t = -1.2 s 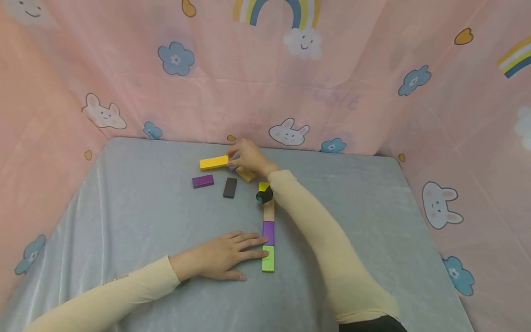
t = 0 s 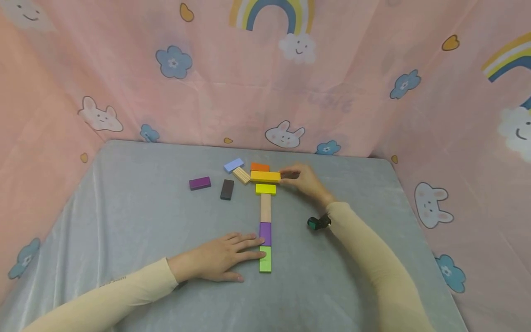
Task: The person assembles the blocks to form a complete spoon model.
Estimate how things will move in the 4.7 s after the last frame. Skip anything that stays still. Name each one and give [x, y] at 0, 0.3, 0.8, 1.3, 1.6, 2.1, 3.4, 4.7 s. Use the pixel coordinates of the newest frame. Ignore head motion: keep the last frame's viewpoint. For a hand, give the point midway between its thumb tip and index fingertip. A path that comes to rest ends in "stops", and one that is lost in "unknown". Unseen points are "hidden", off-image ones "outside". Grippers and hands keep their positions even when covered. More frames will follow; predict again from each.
right hand: [286, 177] [285, 179] [286, 179] [285, 180] [284, 180] [285, 181] [286, 181] [274, 217]

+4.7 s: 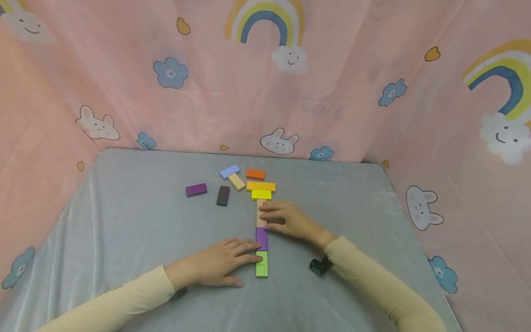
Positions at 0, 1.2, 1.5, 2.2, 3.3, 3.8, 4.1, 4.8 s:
dark brown block: [223, 196] [223, 196] [223, 195] [226, 189] [274, 170] [274, 174] stops

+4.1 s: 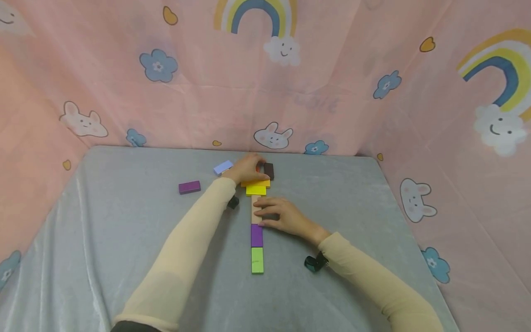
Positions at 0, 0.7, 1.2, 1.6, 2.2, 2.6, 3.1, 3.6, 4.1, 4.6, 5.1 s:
left hand: [275, 170] [268, 163] [249, 166] [250, 168] [251, 169] [252, 167] [256, 171] [256, 172] [258, 171] [256, 168] [242, 165]

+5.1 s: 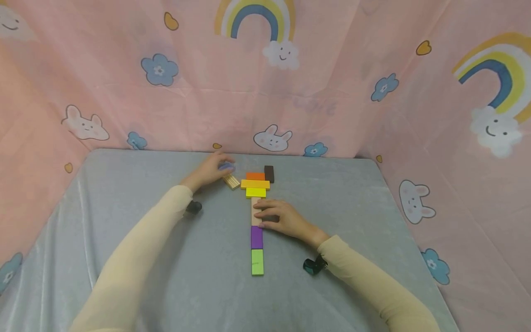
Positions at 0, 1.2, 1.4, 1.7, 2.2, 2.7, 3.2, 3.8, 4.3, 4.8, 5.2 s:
striped natural wood block: [231, 181] [231, 181] [231, 180] [230, 180] [236, 171] [253, 167] stops
left hand: [242, 167] [236, 177] [236, 177] [235, 177] [239, 170] [255, 166] stops

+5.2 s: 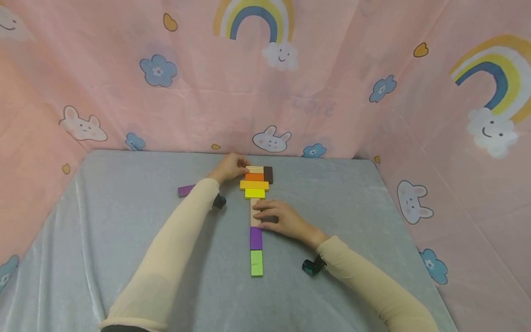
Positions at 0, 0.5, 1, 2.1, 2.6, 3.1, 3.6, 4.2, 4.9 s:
light blue block: [219, 172] [219, 172] [219, 172] [219, 172] [220, 172] [226, 168] [228, 172] [227, 172] [235, 172]
left hand: [257, 169] [249, 160] [229, 163] [230, 173] [230, 174] [236, 171] [237, 175] [234, 173] [241, 173]

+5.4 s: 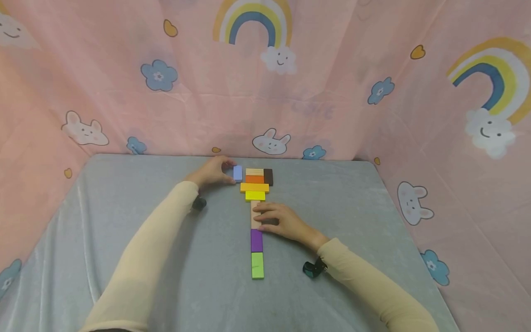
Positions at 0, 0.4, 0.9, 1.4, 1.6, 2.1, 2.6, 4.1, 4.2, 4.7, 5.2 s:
left hand: [245, 174] [246, 175] [247, 176] [247, 176] [248, 176] [248, 176] [247, 175] [191, 195] stops

